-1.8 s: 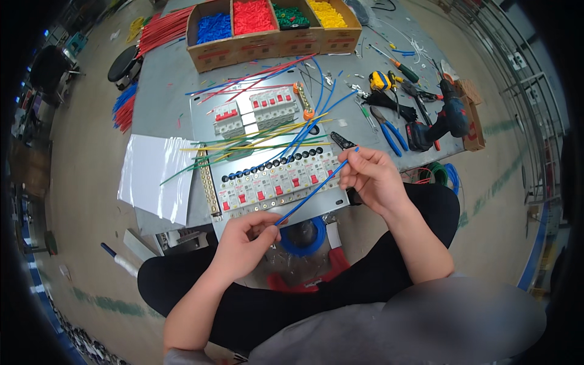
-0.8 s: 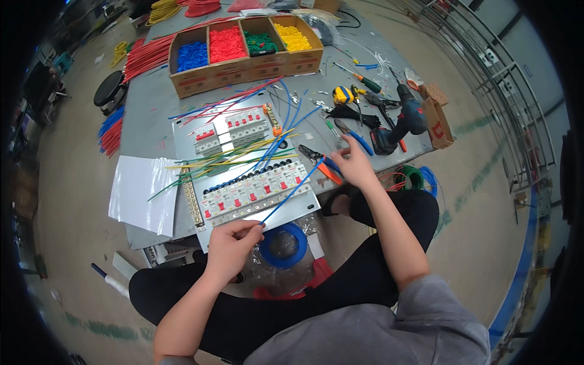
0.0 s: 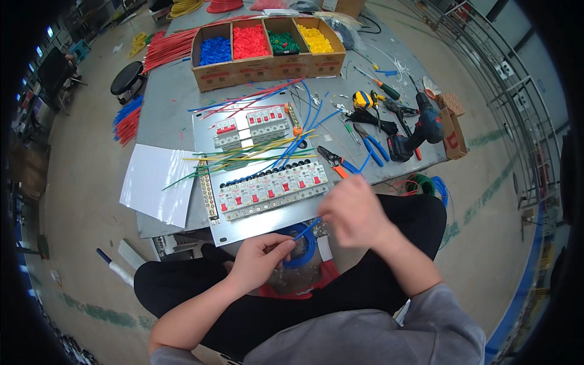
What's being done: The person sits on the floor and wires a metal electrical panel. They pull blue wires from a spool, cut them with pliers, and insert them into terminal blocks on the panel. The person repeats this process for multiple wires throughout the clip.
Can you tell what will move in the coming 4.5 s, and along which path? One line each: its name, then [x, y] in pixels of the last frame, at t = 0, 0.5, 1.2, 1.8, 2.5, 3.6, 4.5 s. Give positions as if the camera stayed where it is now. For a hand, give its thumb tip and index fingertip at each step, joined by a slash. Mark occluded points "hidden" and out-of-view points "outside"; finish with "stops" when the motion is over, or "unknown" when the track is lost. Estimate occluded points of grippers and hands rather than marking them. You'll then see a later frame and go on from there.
blue-handled cutting pliers: [369, 141] [369, 141] [369, 141] [369, 141] [369, 141] [385, 147] [311, 216]
blue wire piece: [328, 211] [295, 164] [297, 148] [300, 140] [300, 141] [349, 165] [350, 145]
left hand: [290, 245]/[296, 244] [263, 226]/[267, 236] [280, 179]/[276, 173] [283, 183]/[278, 177] [281, 182]/[281, 174] [288, 216]/[291, 211] [292, 213]/[290, 215]
right hand: [333, 215]/[327, 212] [316, 135]/[315, 133] [305, 137]/[304, 137] [305, 143]/[304, 142] [306, 143]/[306, 142] [382, 145]/[383, 150] [323, 229]/[315, 192]

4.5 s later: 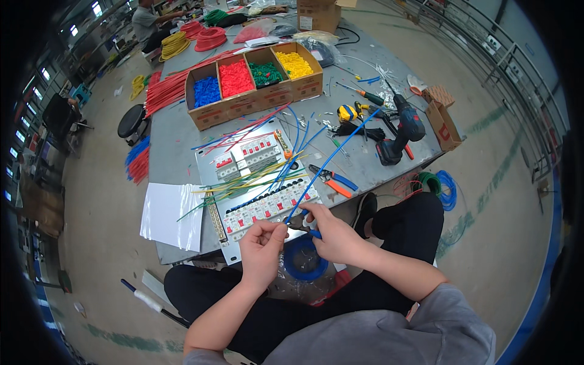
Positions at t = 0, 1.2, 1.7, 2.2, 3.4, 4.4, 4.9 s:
blue-handled cutting pliers: [307, 228] [286, 237] [264, 236] [348, 148] [359, 152] stops
blue wire piece: [327, 161] [295, 167] [281, 173] hidden hidden hidden hidden
blue wire piece: hidden hidden hidden [258, 231] [278, 233] [289, 215] [292, 223]
left hand: [283, 227]/[283, 229] [260, 230]/[258, 234] [236, 233]/[245, 245] [254, 236]/[261, 246] [275, 237]/[279, 250] [286, 219]/[297, 225] [288, 228]/[294, 234]
right hand: [317, 239]/[305, 207] [291, 243]/[281, 222] [259, 243]/[270, 241] [349, 157]/[357, 150] [366, 190]/[368, 187] [281, 276]/[279, 277] [302, 234]/[295, 226]

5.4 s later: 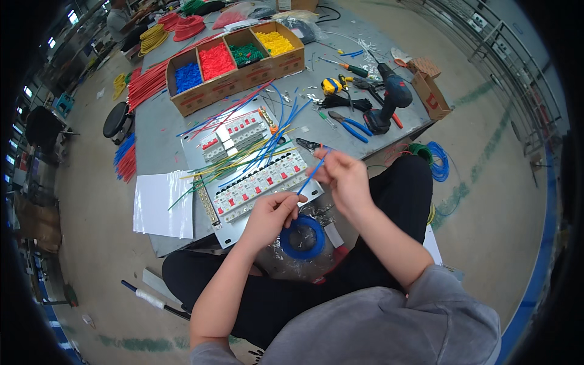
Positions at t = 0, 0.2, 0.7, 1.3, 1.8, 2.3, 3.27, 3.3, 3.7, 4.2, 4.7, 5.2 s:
blue wire piece: [313, 173] [327, 148] [339, 144] [329, 153] [300, 180] [308, 158] [276, 143] [276, 142] [281, 142] [280, 137] [280, 125] [315, 127]
left hand: [296, 198]/[306, 202] [304, 191]/[312, 193] [313, 184]/[314, 198] [307, 190]/[307, 202] [291, 207]/[295, 219] [288, 209]/[294, 219] [275, 201]/[274, 214] [276, 201]/[273, 216] [280, 201]/[274, 212] [280, 170]/[276, 165] [276, 168]/[273, 164] [288, 183]/[289, 179]
right hand: [327, 154]/[316, 154] [354, 108]/[346, 110] [366, 111]/[359, 112] [373, 92]/[366, 90] [312, 161]/[305, 154] [304, 197]/[294, 196] [281, 137]/[279, 138] [281, 137]/[279, 138] [286, 137]/[284, 138] [285, 135]/[283, 135] [304, 94]/[302, 91] [351, 134]/[358, 122]

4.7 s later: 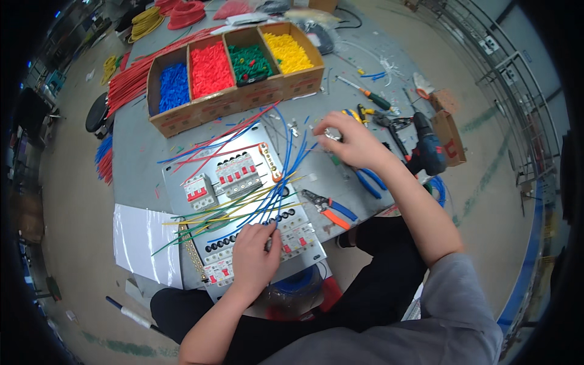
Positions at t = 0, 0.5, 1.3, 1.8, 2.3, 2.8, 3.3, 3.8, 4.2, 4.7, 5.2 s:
blue-handled cutting pliers: [363, 176] [361, 171] [320, 276] [316, 303] [316, 301] [342, 281] [386, 258] stops
blue wire piece: [287, 178] [333, 195] [300, 189] [331, 197] [305, 194] hidden hidden hidden hidden hidden hidden
blue wire piece: hidden hidden hidden hidden hidden [257, 275] [277, 270] [278, 245] [286, 243] [298, 252] [297, 256]
left hand: [278, 234]/[274, 228] [292, 258]/[293, 252] [260, 271]/[268, 264] [282, 273]/[281, 276] [266, 269]/[276, 276] [251, 287]/[257, 296] [269, 284]/[274, 286] [273, 263]/[279, 266] [282, 259]/[291, 262] [289, 265]/[294, 269] [290, 266]/[295, 269]
right hand: [322, 141]/[320, 135] [363, 182]/[372, 166] [318, 251]/[312, 239] [310, 265]/[300, 238] [304, 262]/[308, 247] [323, 242]/[339, 233] [351, 165]/[350, 156] [343, 153]/[345, 150] [299, 258]/[296, 256] [315, 230]/[298, 225] [302, 253]/[287, 242]

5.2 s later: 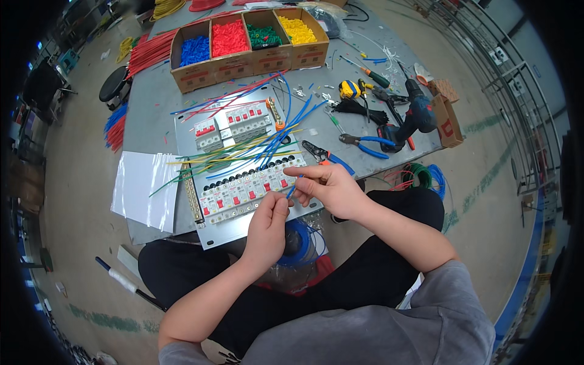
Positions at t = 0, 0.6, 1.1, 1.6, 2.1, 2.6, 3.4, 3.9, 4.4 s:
blue wire piece: [293, 189] [324, 162] [332, 153] [327, 153] [321, 147] [324, 153] [288, 140] [291, 138] [292, 137]
left hand: [285, 200]/[290, 206] [296, 200]/[306, 205] [303, 199]/[309, 200] [298, 197]/[304, 200] [292, 203]/[299, 206] [282, 224]/[290, 226] [275, 218]/[267, 228] [289, 175]/[285, 162] [289, 175]/[285, 164]
right hand: [298, 182]/[284, 173] [341, 132]/[329, 139] [359, 117]/[345, 122] [363, 91]/[353, 95] [305, 200]/[298, 196] [340, 132]/[341, 132] [289, 136]/[288, 137] [294, 135]/[293, 136] [294, 134]/[293, 135]

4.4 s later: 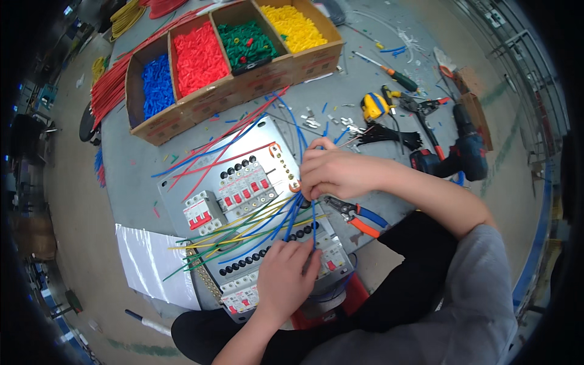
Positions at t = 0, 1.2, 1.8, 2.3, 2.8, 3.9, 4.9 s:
blue-handled cutting pliers: hidden [439, 204] [374, 246] [334, 281] [329, 274] [365, 147] [369, 155]
blue wire piece: [313, 203] [309, 224] [344, 238] [366, 266] [351, 263] hidden hidden
coil of blue wire: [318, 284] [318, 284] [318, 284] [318, 284] [318, 284] [318, 284] [311, 263]
left hand: [316, 255]/[310, 242] [281, 295]/[285, 285] [304, 306]/[303, 301] [311, 322]/[299, 326] [300, 316]/[293, 318] [291, 297]/[276, 278] [304, 264]/[282, 259]
right hand: [316, 198]/[314, 198] [468, 201]/[428, 207] [355, 265]/[346, 245] [337, 291]/[315, 268] [338, 287]/[330, 273] [366, 176]/[376, 159] [341, 277]/[343, 272]

